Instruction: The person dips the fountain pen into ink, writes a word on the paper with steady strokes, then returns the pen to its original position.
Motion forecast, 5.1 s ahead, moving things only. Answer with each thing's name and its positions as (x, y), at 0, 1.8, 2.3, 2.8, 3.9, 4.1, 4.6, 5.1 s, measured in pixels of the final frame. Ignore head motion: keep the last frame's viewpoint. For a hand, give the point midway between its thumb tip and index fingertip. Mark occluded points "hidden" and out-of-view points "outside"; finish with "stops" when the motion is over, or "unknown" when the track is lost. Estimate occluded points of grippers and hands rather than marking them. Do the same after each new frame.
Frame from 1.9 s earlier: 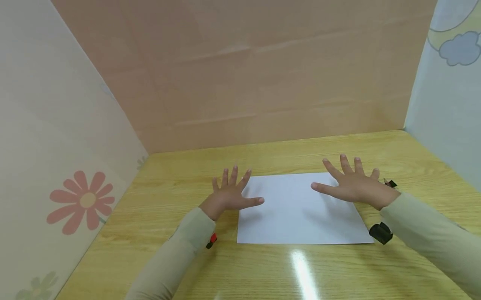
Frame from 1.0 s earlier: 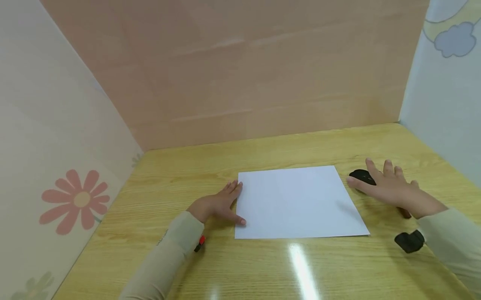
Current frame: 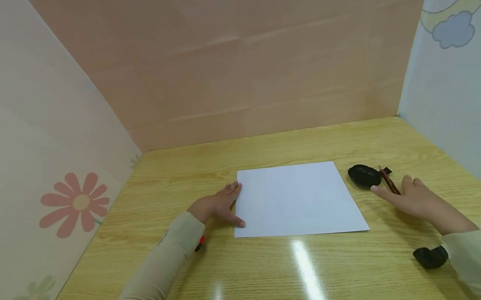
dark red fountain pen: (392, 186) hidden hidden (395, 190) (401, 173) (400, 169) (402, 158) (385, 155)

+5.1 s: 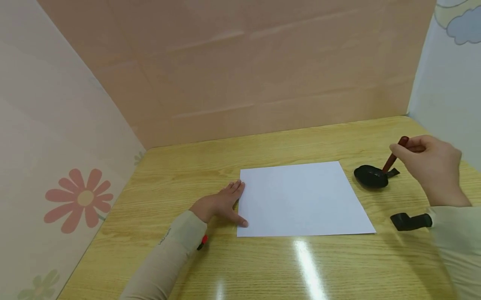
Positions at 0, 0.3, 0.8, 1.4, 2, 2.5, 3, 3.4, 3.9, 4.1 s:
dark red fountain pen: (394, 156) (387, 159) (381, 162) (385, 160) (389, 164) (388, 163) (386, 158) (385, 153) (360, 147) (348, 148)
right hand: (406, 148) (397, 153) (392, 156) (390, 165) (386, 175) (384, 178) unknown

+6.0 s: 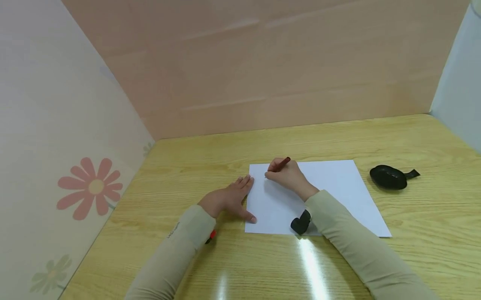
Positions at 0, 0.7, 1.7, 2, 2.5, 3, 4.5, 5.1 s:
dark red fountain pen: (279, 167) (278, 169) (281, 169) (285, 169) (289, 169) (293, 169) (308, 168) (317, 169)
right hand: (272, 175) (270, 176) (273, 177) (276, 177) (280, 177) (283, 178) (298, 177) (306, 177)

